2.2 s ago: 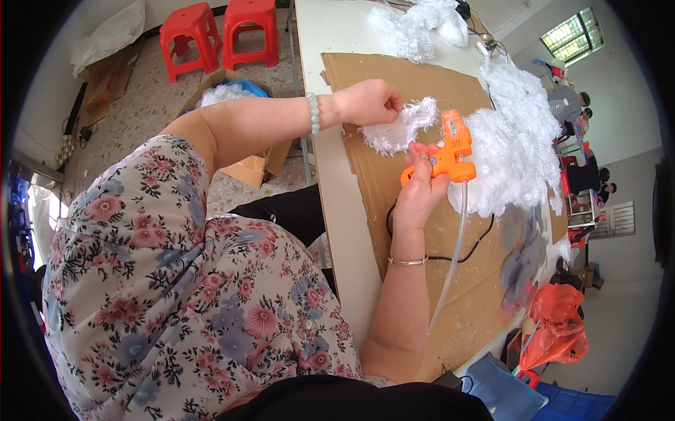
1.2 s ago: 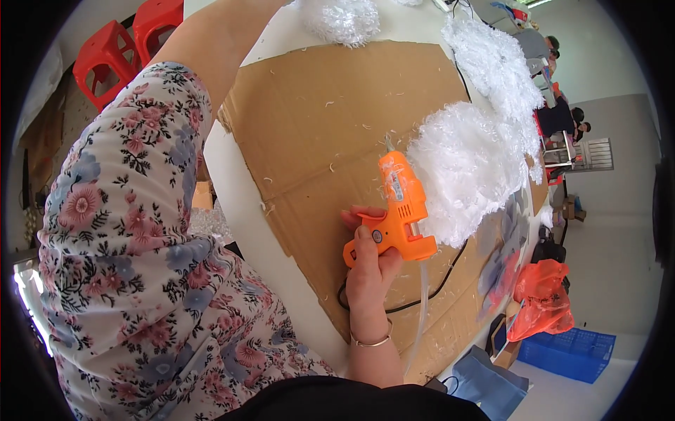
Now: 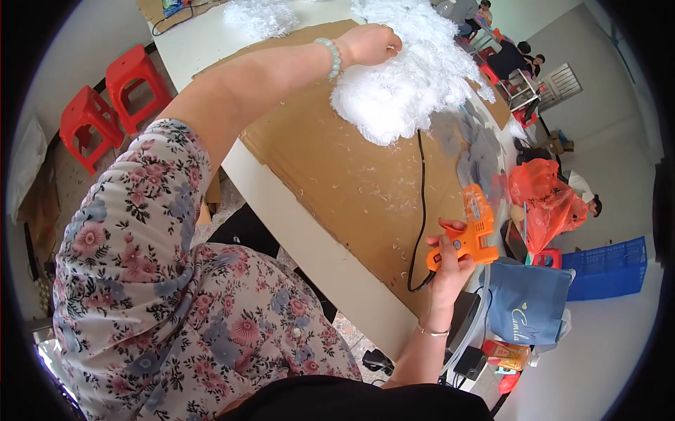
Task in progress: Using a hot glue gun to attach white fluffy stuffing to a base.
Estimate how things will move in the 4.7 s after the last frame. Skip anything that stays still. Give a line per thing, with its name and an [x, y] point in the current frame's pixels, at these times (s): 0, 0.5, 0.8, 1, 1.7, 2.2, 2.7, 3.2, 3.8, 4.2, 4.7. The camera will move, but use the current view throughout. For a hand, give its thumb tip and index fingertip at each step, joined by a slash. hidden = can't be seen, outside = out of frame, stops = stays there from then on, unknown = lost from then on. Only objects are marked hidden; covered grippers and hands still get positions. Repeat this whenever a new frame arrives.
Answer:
orange hot glue gun: [471, 234] [486, 232] [484, 259] [484, 256] [451, 248] [410, 229] [413, 223] [400, 220] [389, 216] [397, 220] [412, 222]
white fluffy fabric piece: hidden [426, 53] [402, 45] [371, 73] [355, 206] [351, 210] [353, 206] [343, 197] [351, 193] [357, 192] [352, 195]
left hand: [394, 53]/[398, 49] [429, 40]/[430, 38] [410, 5]/[415, 14] [380, 11]/[383, 19] [342, 172]/[349, 165] [340, 191]/[346, 185] [351, 176]/[363, 169] [353, 161]/[355, 157] [322, 201]/[338, 181] [313, 192]/[328, 183] [311, 202]/[321, 197]
right hand: [445, 238]/[453, 222] [464, 239]/[469, 224] [461, 263]/[465, 247] [461, 258]/[465, 244] [426, 250]/[438, 232] [386, 239]/[390, 221] [391, 235]/[394, 218] [377, 231]/[380, 214] [366, 231]/[373, 211] [374, 232]/[380, 216] [392, 231]/[397, 217]

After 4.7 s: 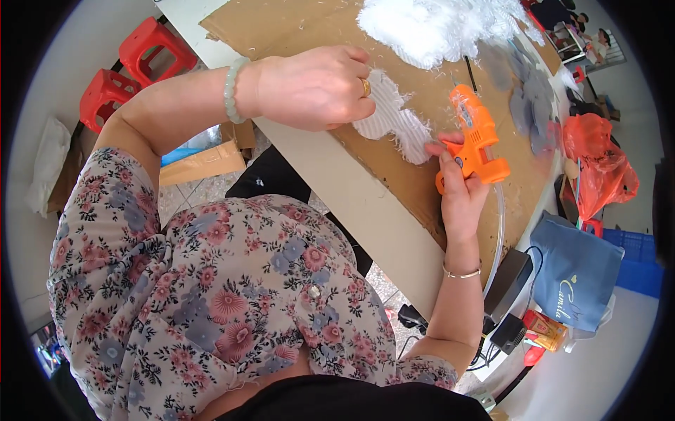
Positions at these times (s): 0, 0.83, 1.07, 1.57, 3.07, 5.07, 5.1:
orange hot glue gun: [475, 142] [482, 145] [470, 135] [552, 165] [583, 252] [580, 238] [580, 238]
white fluffy fabric piece: [390, 114] [392, 110] [392, 102] [403, 126] stops
left hand: [334, 111]/[347, 103] [371, 173]/[402, 147] [388, 169]/[427, 143] [472, 93]/[487, 78] [555, 158]/[557, 148] [585, 114]/[583, 111] [587, 114]/[585, 111]
right hand: [448, 153]/[454, 134] [450, 159]/[462, 135] [446, 155]/[453, 133] [520, 169]/[533, 149] [568, 247]/[572, 233] [564, 236]/[566, 222] [564, 235]/[566, 222]

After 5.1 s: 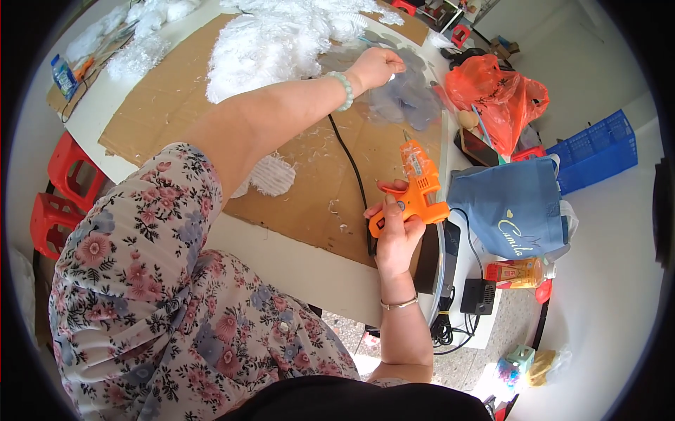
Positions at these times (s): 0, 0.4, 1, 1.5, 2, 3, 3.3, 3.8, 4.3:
orange hot glue gun: [421, 187] [422, 181] [421, 186] [394, 197] [397, 194] [226, 179] [232, 185] [235, 185] [225, 185]
white fluffy fabric piece: [267, 176] [267, 176] [267, 176] [267, 176] [267, 176] [232, 163] [238, 168] [246, 186] [245, 183]
clear plastic cutout sheet: [390, 95] [396, 101] [388, 105] [316, 98] hidden hidden hidden hidden hidden
left hand: [400, 67]/[400, 66] [401, 65]/[404, 66] [396, 68]/[397, 67] [310, 74]/[316, 67] [266, 185]/[280, 178] [188, 223]/[196, 213] [178, 230]/[186, 218] [169, 204]/[175, 180] [170, 197]/[175, 172]
right hand: [391, 197]/[394, 182] [395, 189]/[397, 176] [393, 191]/[393, 180] [368, 199]/[371, 188] [375, 199]/[374, 189] [210, 199]/[213, 182] [215, 204]/[218, 186] [219, 202]/[223, 185] [211, 205]/[214, 188]

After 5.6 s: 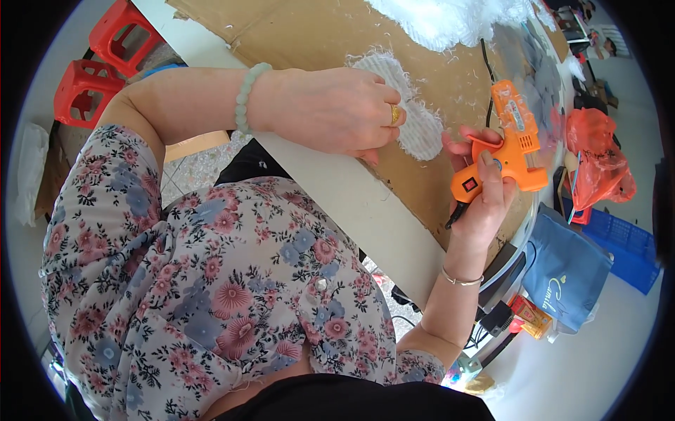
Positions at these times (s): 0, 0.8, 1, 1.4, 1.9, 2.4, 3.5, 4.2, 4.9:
orange hot glue gun: [514, 147] [479, 200] [477, 195] [475, 191] [473, 187] [467, 178] [456, 161] [454, 156] [446, 146]
white fluffy fabric piece: [406, 107] [406, 110] [400, 106] [403, 112] [400, 108] [399, 104] [388, 104] [383, 107] [376, 102]
left hand: [367, 156]/[373, 129] [359, 158]/[367, 133] [360, 156]/[368, 131] [358, 155]/[364, 130] [361, 125]/[354, 118] [357, 129]/[352, 121] [349, 136]/[346, 126] [339, 138]/[348, 126] [335, 137]/[339, 124]
right hand: [486, 154]/[485, 129] [462, 218]/[461, 199] [457, 213]/[455, 200] [454, 208]/[454, 199] [452, 205]/[453, 199] [447, 198]/[451, 193] [435, 186]/[442, 179] [434, 184]/[440, 178] [425, 175]/[432, 167]

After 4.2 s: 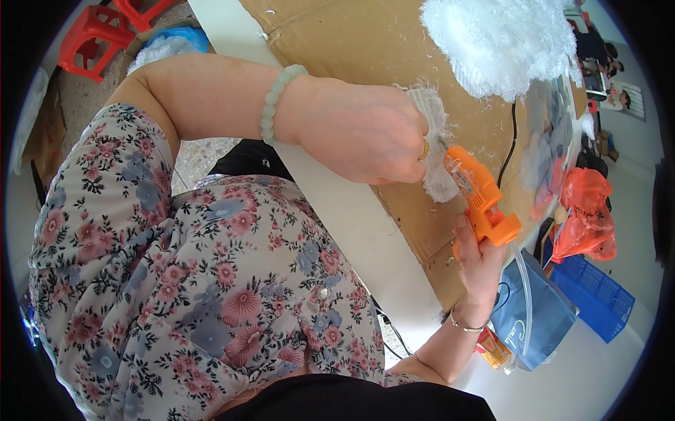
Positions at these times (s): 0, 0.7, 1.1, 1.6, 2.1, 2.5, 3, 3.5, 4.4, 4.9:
orange hot glue gun: [481, 198] [477, 189] [476, 191] [474, 183] [474, 167] [475, 168] [478, 168] [517, 207] [519, 178] [524, 179]
white fluffy fabric piece: [436, 145] [431, 140] [429, 140] [427, 138] [425, 138] [428, 148] [412, 132] [448, 146] [433, 132] [464, 145]
left hand: [387, 166]/[398, 155] [385, 165]/[391, 152] [383, 164]/[390, 154] [383, 165]/[386, 153] [382, 165]/[384, 152] [382, 172]/[388, 159] [369, 162]/[371, 148] [396, 165]/[395, 154] [426, 88]/[437, 97] [444, 126]/[466, 122]
right hand: [459, 220]/[464, 215] [454, 212]/[460, 205] [454, 215]/[458, 210] [454, 206]/[459, 202] [452, 188]/[458, 186] [450, 191]/[459, 188] [454, 196]/[463, 191] [488, 218]/[485, 213] [508, 178]/[488, 169] [512, 179]/[495, 168]

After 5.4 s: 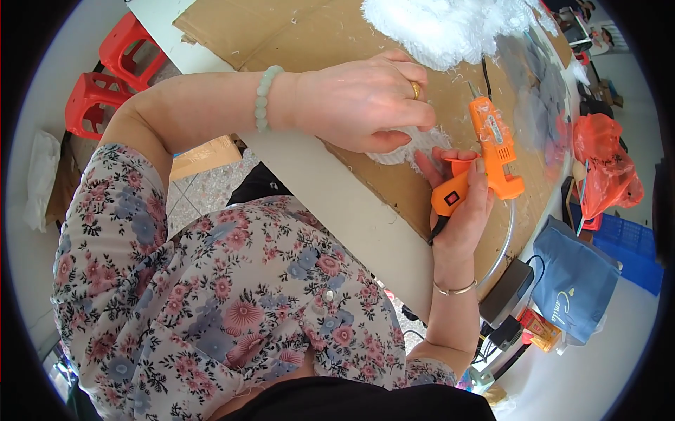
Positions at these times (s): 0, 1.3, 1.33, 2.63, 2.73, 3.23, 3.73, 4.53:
orange hot glue gun: [491, 156] [513, 170] [515, 169] [408, 157] [409, 157] [398, 145] [397, 148] [410, 163]
white fluffy fabric piece: [417, 142] [410, 135] [410, 135] [345, 142] [345, 143] [337, 140] [338, 145] [345, 136]
left hand: [399, 137]/[409, 129] [369, 165]/[387, 159] [362, 154]/[380, 148] [298, 179]/[310, 155] [294, 180]/[310, 154] [295, 177]/[300, 156] [298, 174]/[301, 152] [303, 169]/[318, 144]
right hand: [481, 160]/[459, 154] [501, 169]/[481, 161] [502, 170]/[483, 161] [390, 179]/[390, 164] [388, 179]/[390, 165] [384, 167]/[386, 164] [381, 171]/[386, 169] [393, 190]/[399, 184]

